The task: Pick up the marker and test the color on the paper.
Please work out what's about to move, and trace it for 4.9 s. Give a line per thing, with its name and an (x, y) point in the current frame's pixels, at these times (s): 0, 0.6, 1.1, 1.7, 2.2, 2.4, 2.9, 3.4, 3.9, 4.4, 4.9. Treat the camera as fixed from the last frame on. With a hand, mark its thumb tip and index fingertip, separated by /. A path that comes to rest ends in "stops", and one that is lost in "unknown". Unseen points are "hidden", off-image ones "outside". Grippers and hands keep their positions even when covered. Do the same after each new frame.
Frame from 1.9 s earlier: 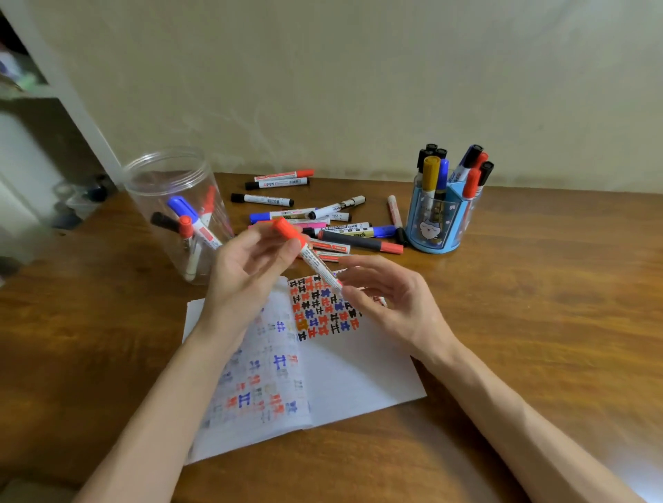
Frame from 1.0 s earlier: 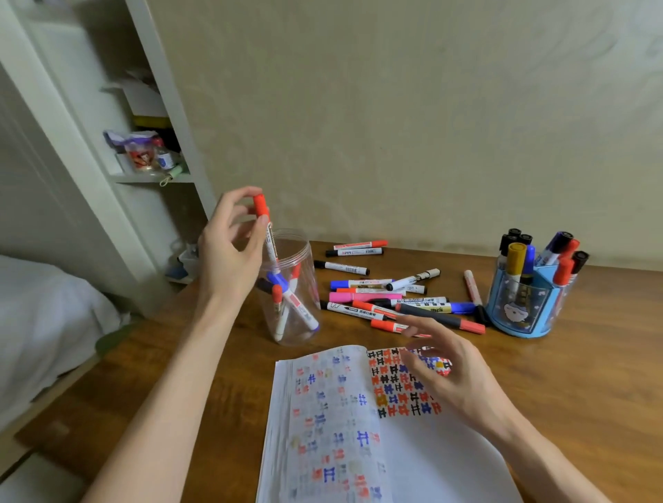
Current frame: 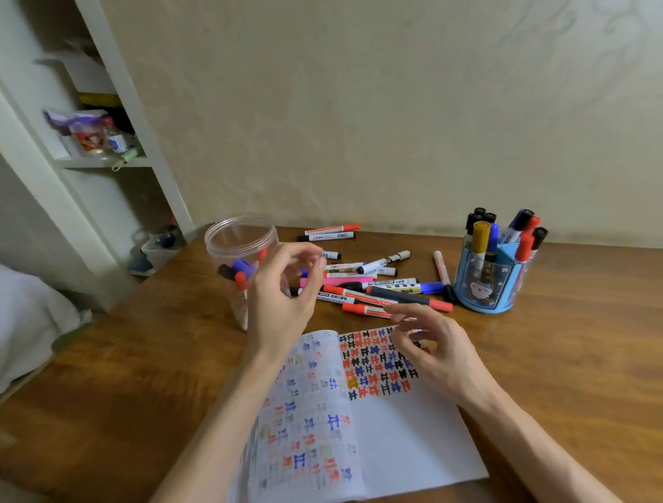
white marker with red cap and red stripe: (373, 311) (391, 316) (439, 323) (489, 335) (486, 345) (479, 353) (478, 355) (476, 349) (479, 351) stops
left hand: (322, 262)/(320, 253) (369, 314)/(368, 304) (417, 344)/(414, 324) (414, 348)/(424, 354) (401, 341)/(403, 332) (402, 342)/(404, 332) (398, 349)/(399, 337) stops
right hand: (395, 331)/(388, 307) (424, 325)/(421, 310) (435, 312)/(430, 334) (466, 327)/(461, 346) (461, 339)/(463, 349) (454, 346)/(455, 354) (444, 355)/(446, 363) (448, 356)/(445, 357) (449, 358)/(448, 361) (443, 362)/(444, 365) (446, 364)/(445, 366)

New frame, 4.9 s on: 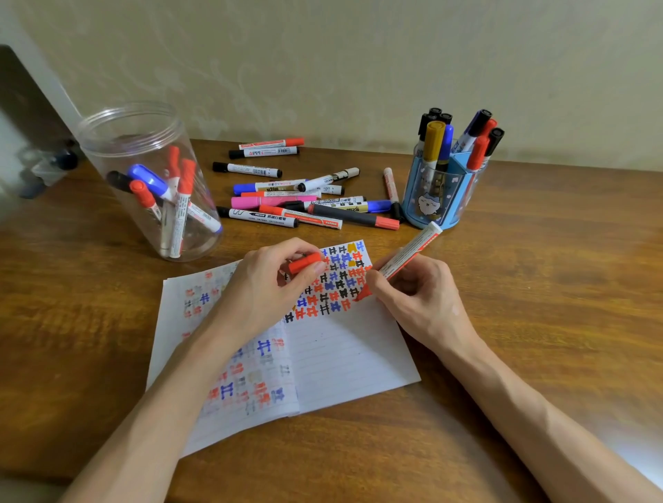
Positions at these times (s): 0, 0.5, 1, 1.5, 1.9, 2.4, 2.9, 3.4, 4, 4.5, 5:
white marker with red cap and red stripe: (401, 259) (402, 259) (403, 260) (398, 260) (414, 250) (381, 263) (375, 266) (377, 262) (178, 115) (117, 93) (190, 185)
left hand: (322, 263)/(322, 252) (323, 263)/(323, 251) (322, 264)/(323, 253) (325, 265)/(326, 253) (334, 283)/(339, 255) (341, 286)/(346, 266) (331, 275)/(337, 262) (339, 278)/(346, 267) (159, 69)/(148, 33) (107, 57)/(85, 13) (140, 104)/(147, 103)
right hand: (370, 271)/(370, 274) (371, 269)/(371, 274) (373, 271)/(371, 274) (367, 277)/(370, 282) (389, 251)/(388, 253) (363, 271)/(363, 264) (370, 263)/(354, 266) (378, 256)/(369, 257) (342, 259)/(330, 243) (321, 239)/(309, 219) (336, 243)/(325, 225)

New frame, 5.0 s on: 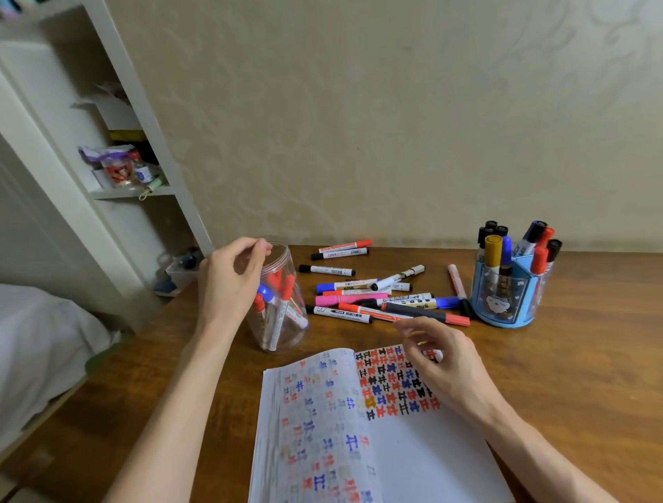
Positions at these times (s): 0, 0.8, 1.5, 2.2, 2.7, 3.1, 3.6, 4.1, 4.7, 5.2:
black marker with red cap: (425, 313) (406, 308) (419, 316) (458, 348) (493, 330) (484, 352) (480, 361) (481, 363) stops
left hand: (263, 245)/(265, 241) (390, 308)/(390, 279) (409, 312)/(396, 283) (423, 359)/(427, 365) (384, 345)/(391, 354) (403, 363)/(405, 355) (405, 365)/(407, 356) stops
right hand: (406, 342)/(395, 325) (445, 326)/(438, 312) (424, 335)/(430, 319) (442, 340)/(437, 354) (479, 322)/(475, 339) (453, 351)/(456, 358) (445, 368)/(451, 375) (445, 370)/(454, 377) (445, 369)/(454, 375) (450, 367)/(457, 373)

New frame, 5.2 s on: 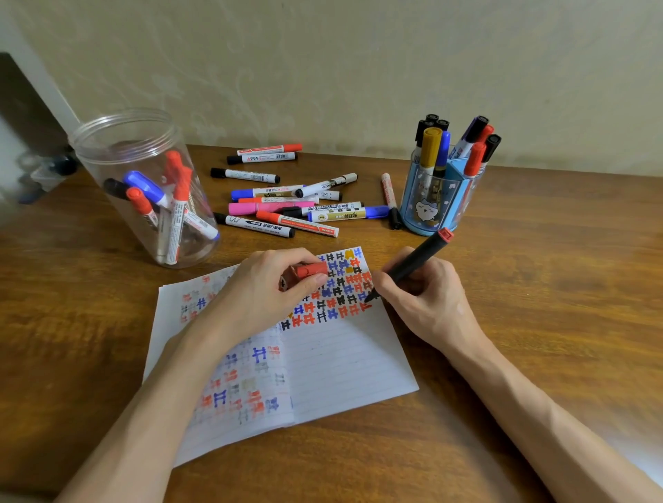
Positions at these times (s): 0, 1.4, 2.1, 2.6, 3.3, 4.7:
black marker with red cap: (410, 263) (381, 265) (386, 258) (328, 230) (2, 13) (139, 193)
left hand: (326, 278)/(331, 266) (329, 279)/(342, 270) (337, 272)/(345, 262) (306, 209)/(309, 200) outside (198, 174)/(160, 87)
right hand: (374, 273)/(381, 279) (370, 261)/(356, 259) (378, 256)/(364, 250) (348, 277)/(349, 228) (306, 248)/(301, 206) (314, 251)/(309, 218)

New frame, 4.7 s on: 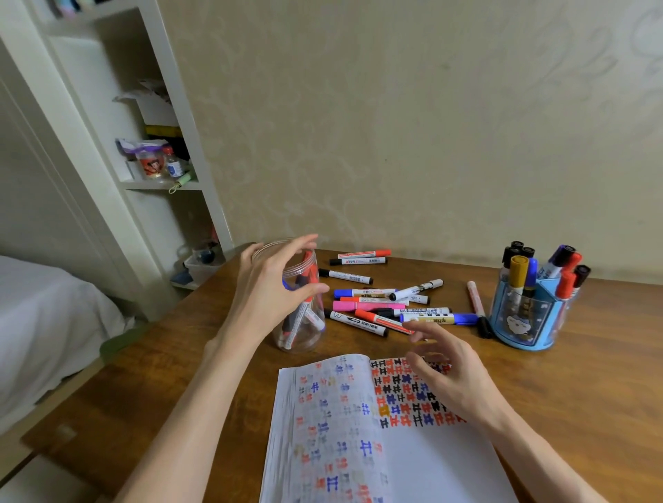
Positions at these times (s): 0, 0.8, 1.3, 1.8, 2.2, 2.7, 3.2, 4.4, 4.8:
white marker with red cap and red stripe: (386, 322) (386, 322) (386, 322) (394, 327) (418, 328) (450, 348) (488, 349) (510, 373) (517, 378)
left hand: (326, 287)/(311, 231) (321, 288)/(298, 245) (345, 296)/(329, 268) (394, 333)/(391, 300) (399, 335)/(395, 306) (437, 368)/(443, 356) (431, 365)/(425, 388) (425, 386)/(428, 376) (430, 389)/(433, 379)
right hand: (409, 354)/(405, 323) (410, 351)/(406, 322) (404, 349)/(404, 325) (411, 345)/(404, 331) (447, 316)/(444, 306) (442, 343)/(438, 352) (484, 335)/(474, 357) (477, 378)/(481, 389) (484, 383)/(492, 394)

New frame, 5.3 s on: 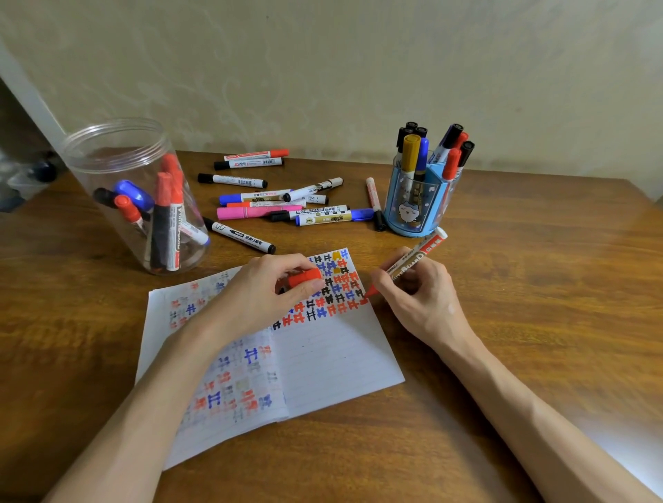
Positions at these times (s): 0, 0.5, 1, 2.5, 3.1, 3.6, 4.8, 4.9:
white marker with red cap and red stripe: (407, 261) (406, 262) (413, 262) (345, 245) (316, 233) (280, 210) (165, 208) (165, 208)
left hand: (323, 284)/(326, 274) (322, 283)/(328, 270) (313, 286)/(326, 263) (300, 260)/(307, 244) (279, 230)/(280, 221) (264, 183)/(248, 144) (141, 153)/(133, 163) (151, 161)/(130, 149)
right hand: (375, 269)/(379, 280) (376, 269)/(381, 279) (377, 275)/(382, 284) (336, 248)/(331, 247) (352, 241)/(352, 234) (332, 263)/(332, 241) (330, 260)/(322, 241) (330, 260)/(322, 242)

